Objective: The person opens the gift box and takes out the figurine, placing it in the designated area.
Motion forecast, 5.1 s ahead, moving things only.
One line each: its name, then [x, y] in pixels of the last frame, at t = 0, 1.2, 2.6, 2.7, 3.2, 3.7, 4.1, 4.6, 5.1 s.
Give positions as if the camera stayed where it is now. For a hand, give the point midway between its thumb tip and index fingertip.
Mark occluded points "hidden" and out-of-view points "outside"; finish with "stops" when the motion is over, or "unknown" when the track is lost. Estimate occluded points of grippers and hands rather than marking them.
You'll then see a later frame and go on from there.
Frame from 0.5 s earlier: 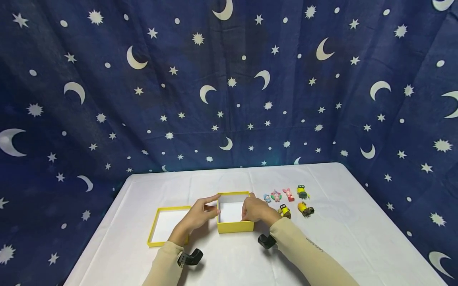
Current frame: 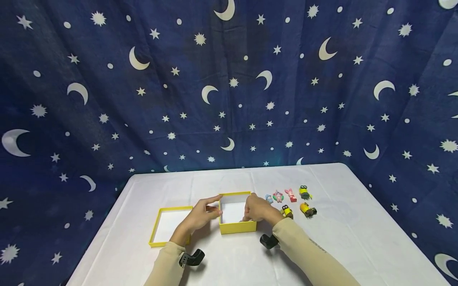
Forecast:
small grey and white figurine: hidden [241, 193] [267, 181] [267, 181] [271, 181] [278, 178] [289, 178] [299, 181] [307, 186]
right hand: [247, 221] [244, 193] [264, 180] [265, 180] [270, 178] [278, 176] [287, 177] [300, 181] [307, 186]

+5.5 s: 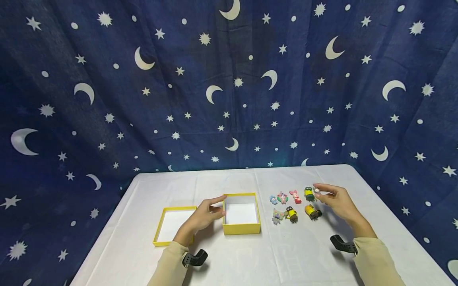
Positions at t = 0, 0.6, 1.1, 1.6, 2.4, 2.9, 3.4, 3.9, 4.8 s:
small grey and white figurine: [316, 191] [320, 197] [322, 203] [326, 208] [326, 210] stops
right hand: [317, 190] [321, 198] [323, 203] [327, 209] [327, 211] [327, 211] [326, 211] [329, 207] [317, 187]

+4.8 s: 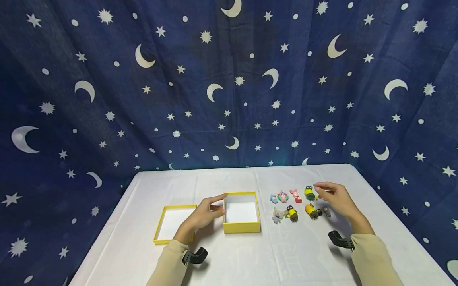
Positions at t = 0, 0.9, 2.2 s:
right hand: [318, 187] [288, 178] [275, 186]

